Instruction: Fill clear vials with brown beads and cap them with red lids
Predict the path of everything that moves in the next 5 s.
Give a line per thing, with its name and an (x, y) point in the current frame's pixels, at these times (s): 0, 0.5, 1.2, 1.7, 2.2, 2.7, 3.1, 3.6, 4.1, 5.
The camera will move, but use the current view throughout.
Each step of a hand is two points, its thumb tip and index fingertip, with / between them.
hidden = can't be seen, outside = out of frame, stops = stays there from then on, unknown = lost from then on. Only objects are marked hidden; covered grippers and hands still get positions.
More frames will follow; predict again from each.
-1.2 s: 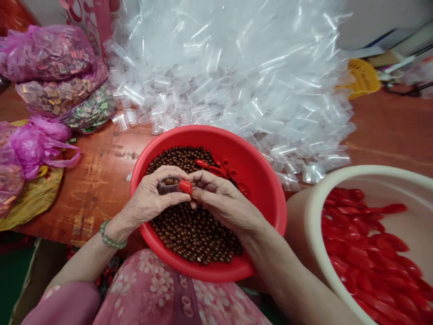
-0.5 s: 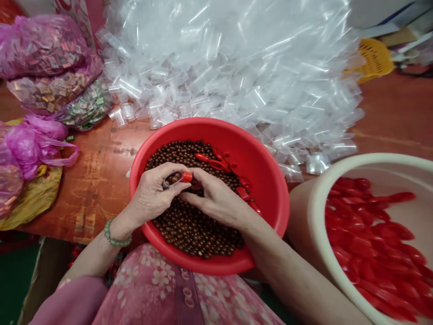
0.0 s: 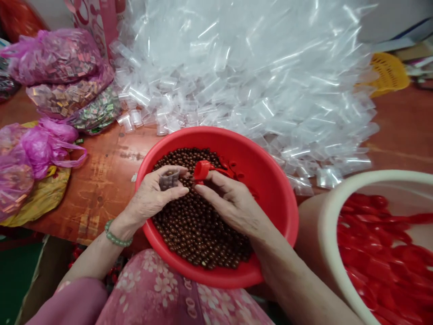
clear vial of brown beads: (169, 181) (177, 190) (169, 192) (167, 199) (167, 198) (168, 199) (171, 198) (173, 200) (173, 197) (153, 207)
red plastic lid: (201, 171) (182, 178) (177, 183) (172, 189) (182, 188) (173, 181) (171, 185) (173, 189) (172, 186) (153, 191)
left hand: (193, 191)/(190, 174) (198, 198)/(199, 192) (196, 198)/(180, 206) (177, 173)/(180, 198) (178, 176)/(185, 198) unknown
right hand: (196, 187)/(188, 181) (200, 188)/(178, 170) (196, 193)/(173, 180) (195, 195)/(167, 184) (190, 189)/(196, 174) (158, 210)/(164, 164) (161, 206)/(163, 172) (163, 210)/(165, 180) (163, 211)/(165, 175) (159, 223)/(157, 180)

